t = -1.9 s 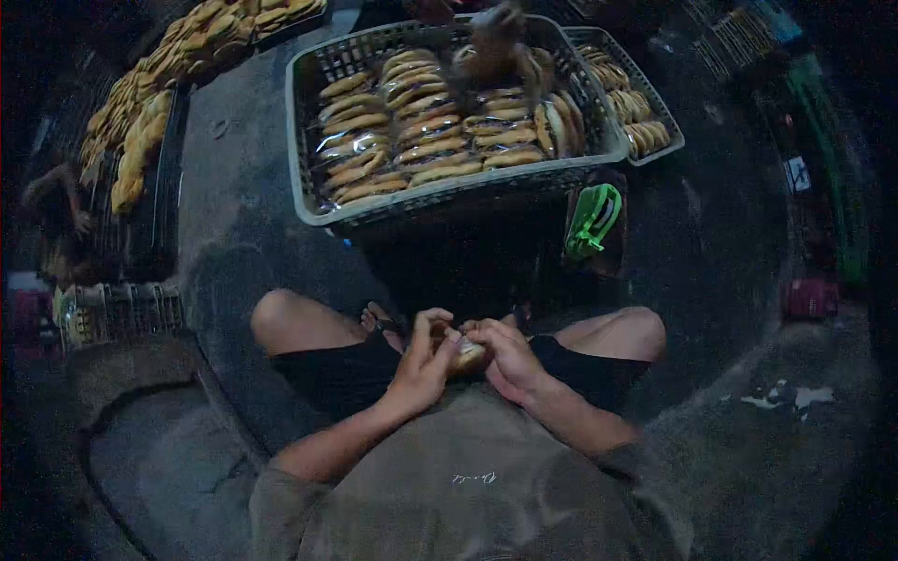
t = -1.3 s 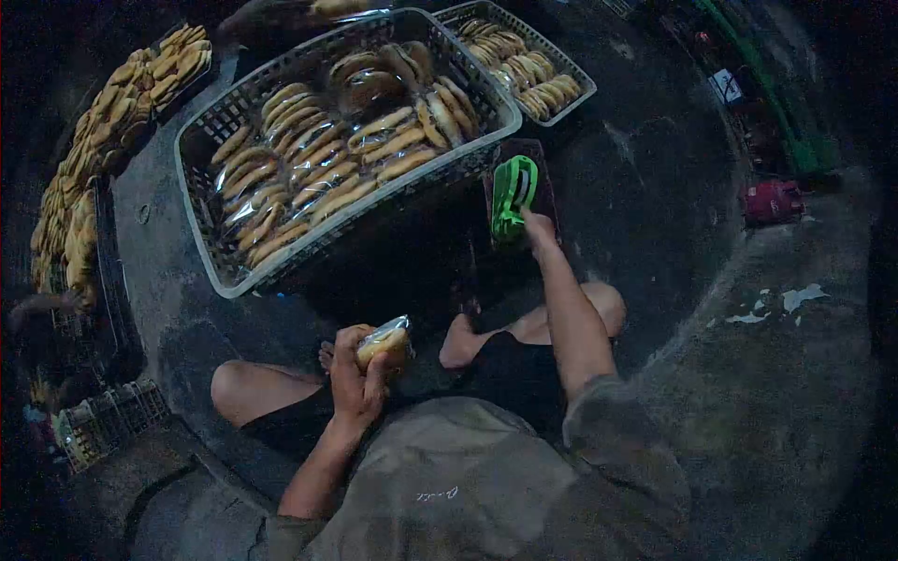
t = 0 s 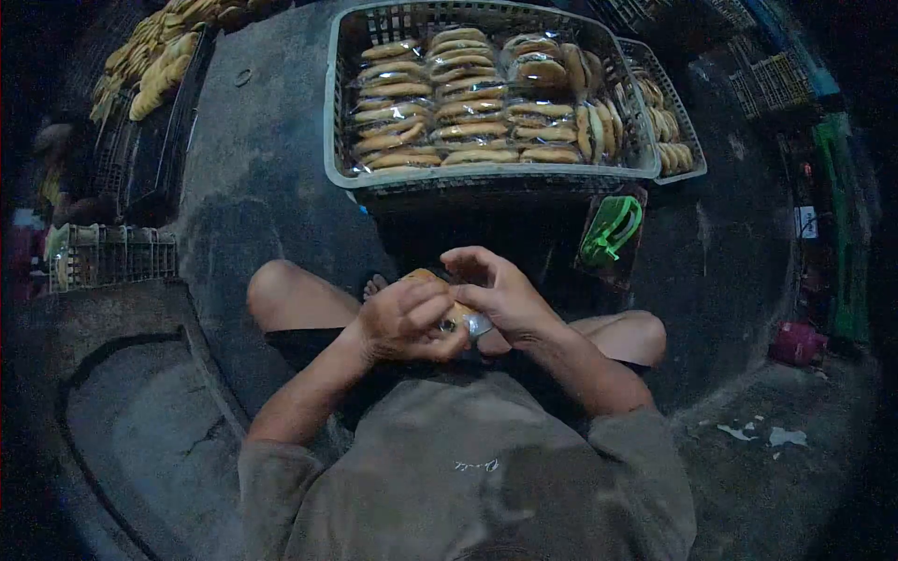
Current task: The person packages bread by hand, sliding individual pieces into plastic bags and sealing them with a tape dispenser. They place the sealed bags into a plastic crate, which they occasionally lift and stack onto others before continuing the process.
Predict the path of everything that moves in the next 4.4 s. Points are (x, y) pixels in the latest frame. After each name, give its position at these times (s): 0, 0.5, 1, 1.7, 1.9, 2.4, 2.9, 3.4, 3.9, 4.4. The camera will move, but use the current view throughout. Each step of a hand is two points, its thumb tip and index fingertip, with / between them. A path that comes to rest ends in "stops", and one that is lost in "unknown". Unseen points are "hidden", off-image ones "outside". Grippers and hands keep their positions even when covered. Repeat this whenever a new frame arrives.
bagged bun with filling: (449, 311) (462, 201) (546, 189) (549, 174) (547, 175) (540, 131) (386, 59) (387, 53) (388, 60) (388, 60)
bagged bun with filling: (391, 70) (391, 70) (391, 70) (391, 70) (391, 70) (395, 57) (244, 96) (284, 142) (413, 217) (442, 285)
bagged bun with filling: (389, 50) (389, 50) (403, 65) (399, 43) (399, 41) (388, 41) stops
left hand: (459, 328)/(463, 324) (394, 151)/(418, 162) (413, 61)/(420, 47) (388, 38)/(392, 24) (388, 48)/(392, 24) (375, 59)/(377, 51) (192, 122)/(205, 116) (234, 169)/(245, 157) (398, 249)/(397, 219) (443, 330)/(421, 230)
right hand: (453, 288)/(452, 253) (467, 267)/(464, 223) (551, 206)/(575, 179) (558, 188)/(586, 164) (555, 191)/(583, 164) (560, 145)/(576, 110) (406, 48)/(398, 29) (371, 60)/(370, 54) (448, 194)/(448, 179) (485, 286)/(490, 280)

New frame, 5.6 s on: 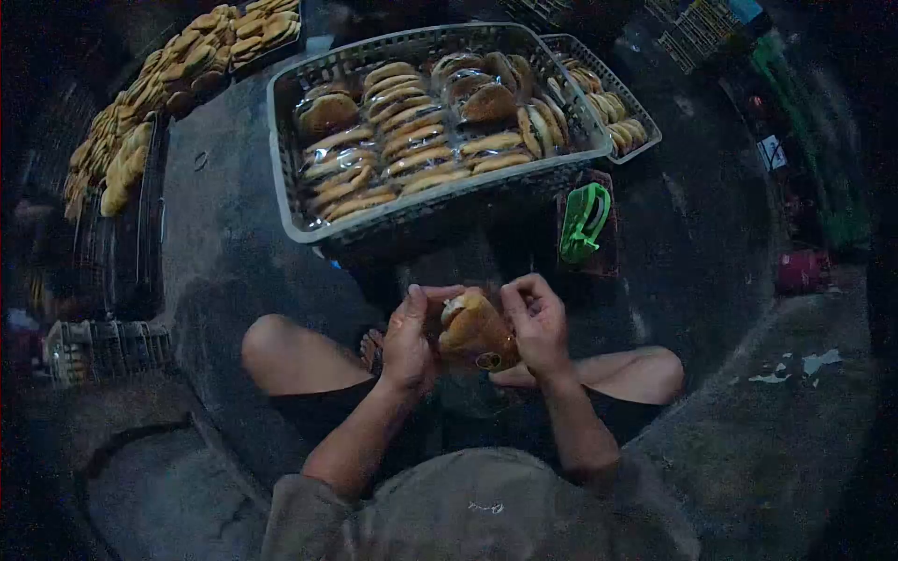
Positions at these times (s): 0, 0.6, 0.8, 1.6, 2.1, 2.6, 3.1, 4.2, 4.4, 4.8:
bagged bun with filling: (474, 331) (383, 353) (384, 333) (406, 289) (409, 335) (445, 358) (445, 360) (478, 329) (474, 300) (456, 270)
left hand: (412, 285)/(458, 294) (307, 334)/(344, 314) (297, 302)/(297, 263) (341, 236)/(364, 238) (391, 320)/(391, 305) (441, 336)/(444, 339) (436, 348)/(432, 343) (494, 343)/(481, 310) (490, 311)/(472, 279) (475, 281)/(456, 246)
right hand: (506, 289)/(504, 293) (452, 374)/(454, 372) (385, 382)/(396, 388) (451, 328)/(445, 309) (421, 342)/(414, 324) (448, 358)/(437, 350) (455, 348)/(454, 338) (592, 252)/(596, 251) (594, 230)/(585, 237) (582, 255)/(580, 262)

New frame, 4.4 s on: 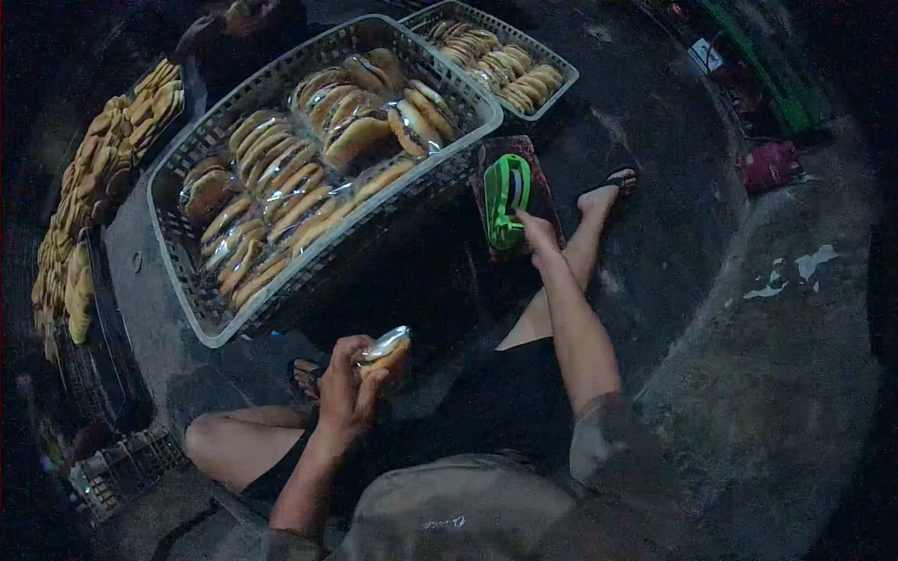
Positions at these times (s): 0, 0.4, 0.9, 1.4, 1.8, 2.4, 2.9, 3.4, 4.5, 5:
bagged bun with filling: (383, 352) (350, 333) (360, 364) (324, 381) (241, 285) (219, 207) stops
bagged bun with filling: (226, 217) (226, 217) (226, 217) (226, 217) (226, 217) (228, 226) (209, 226) (296, 337) (332, 379) (339, 366)
left hand: (390, 371)/(363, 342) (357, 353)/(330, 319) (358, 394)/(330, 378) (316, 416)/(287, 404) (173, 315)/(193, 303) (195, 265)/(197, 262) (136, 263)/(149, 259) (291, 381)/(261, 317) (212, 361)/(270, 352) (272, 367)/(277, 334)
right hand: (516, 210)/(510, 219) (512, 241)/(513, 247) (358, 376)/(358, 378) (298, 389)/(281, 342) (243, 324)/(209, 320) (213, 189)/(197, 168) (262, 275)/(259, 258) (302, 357)/(292, 341) (309, 348)/(319, 366) (321, 381)/(307, 353)

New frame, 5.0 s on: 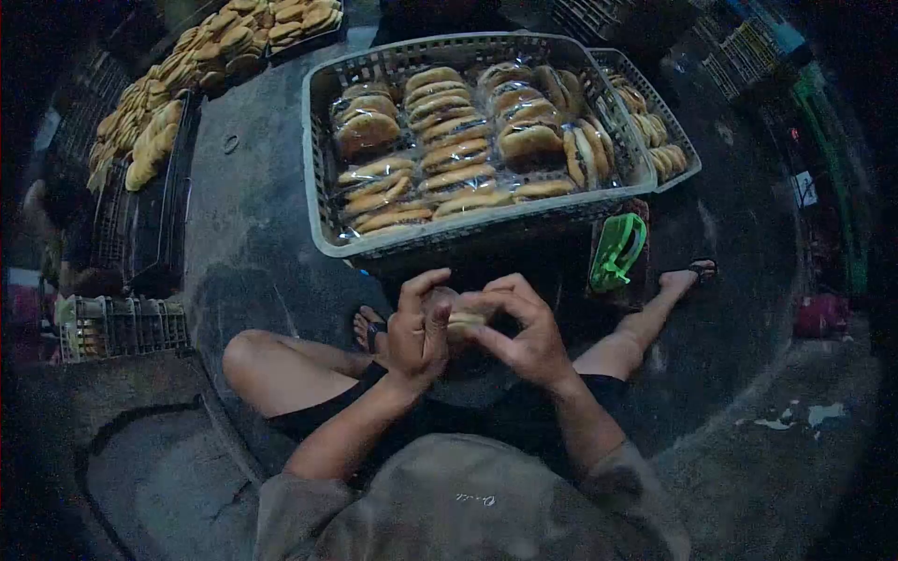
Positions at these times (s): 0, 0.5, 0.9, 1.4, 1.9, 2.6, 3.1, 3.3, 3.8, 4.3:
bagged bun with filling: (464, 328) (467, 381) (472, 351) (477, 406) (509, 375) (510, 359) (509, 341) (500, 346) (454, 354) (423, 313)
left hand: (441, 300)/(444, 272) (466, 334)/(469, 344) (465, 355)/(459, 354) (468, 397)/(469, 398) (502, 390)/(502, 357) (507, 367)/(501, 343) (509, 354)/(500, 323) (497, 358)/(486, 324) (471, 372)/(478, 365) (422, 312)/(406, 290)
right hand: (470, 333)/(470, 302) (475, 379)/(466, 366) (482, 353)/(483, 341) (487, 404)/(495, 393) (526, 354)/(524, 344) (626, 278)/(618, 280) (600, 295)/(601, 301) (591, 291)/(584, 295) (477, 347)/(482, 316) (449, 362)/(445, 338)

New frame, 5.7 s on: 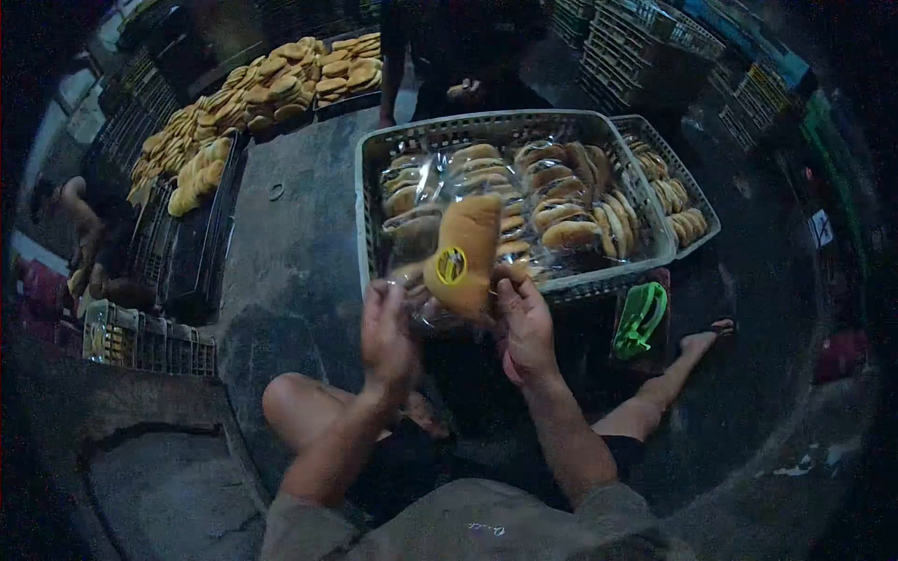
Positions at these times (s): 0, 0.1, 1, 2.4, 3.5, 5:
bagged bun with filling: (464, 257) (478, 275) (483, 376) (495, 407) (498, 460) (526, 413)
left hand: (398, 283)/(407, 283) (417, 325)/(422, 321) (472, 365)/(474, 339) (488, 373)/(489, 371) (497, 446)/(494, 443) (527, 429)/(523, 398)
right hand: (502, 283)/(492, 278) (516, 296)/(511, 287) (533, 357)/(529, 356) (509, 412)/(503, 399) (514, 453)/(521, 444) (604, 359)/(603, 365)

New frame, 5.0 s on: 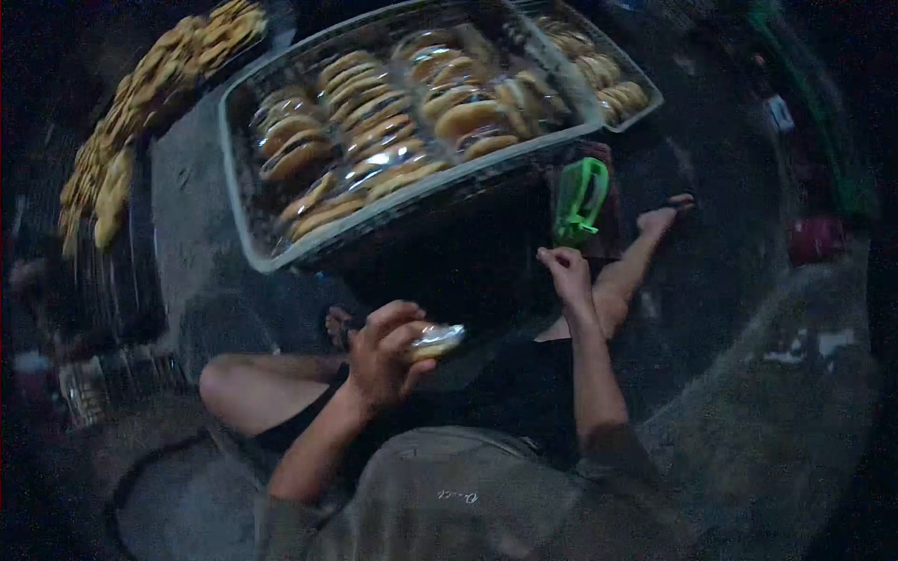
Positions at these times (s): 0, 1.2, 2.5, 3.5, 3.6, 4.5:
bagged bun with filling: (434, 341) (327, 279) (277, 187) stops
bagged bun with filling: (307, 199) (307, 199) (365, 242) (382, 309) (382, 306) (392, 296)
left hand: (438, 360)/(419, 325) (285, 259)/(311, 253) (320, 312)/(307, 259) (310, 288)/(325, 266) (308, 281)/(318, 266) (311, 276)/(324, 259)
right hand: (541, 252)/(542, 258) (374, 312)/(340, 299) (375, 251)/(388, 203) (412, 267)/(422, 271) (414, 262)/(423, 268) (431, 254)/(434, 266)

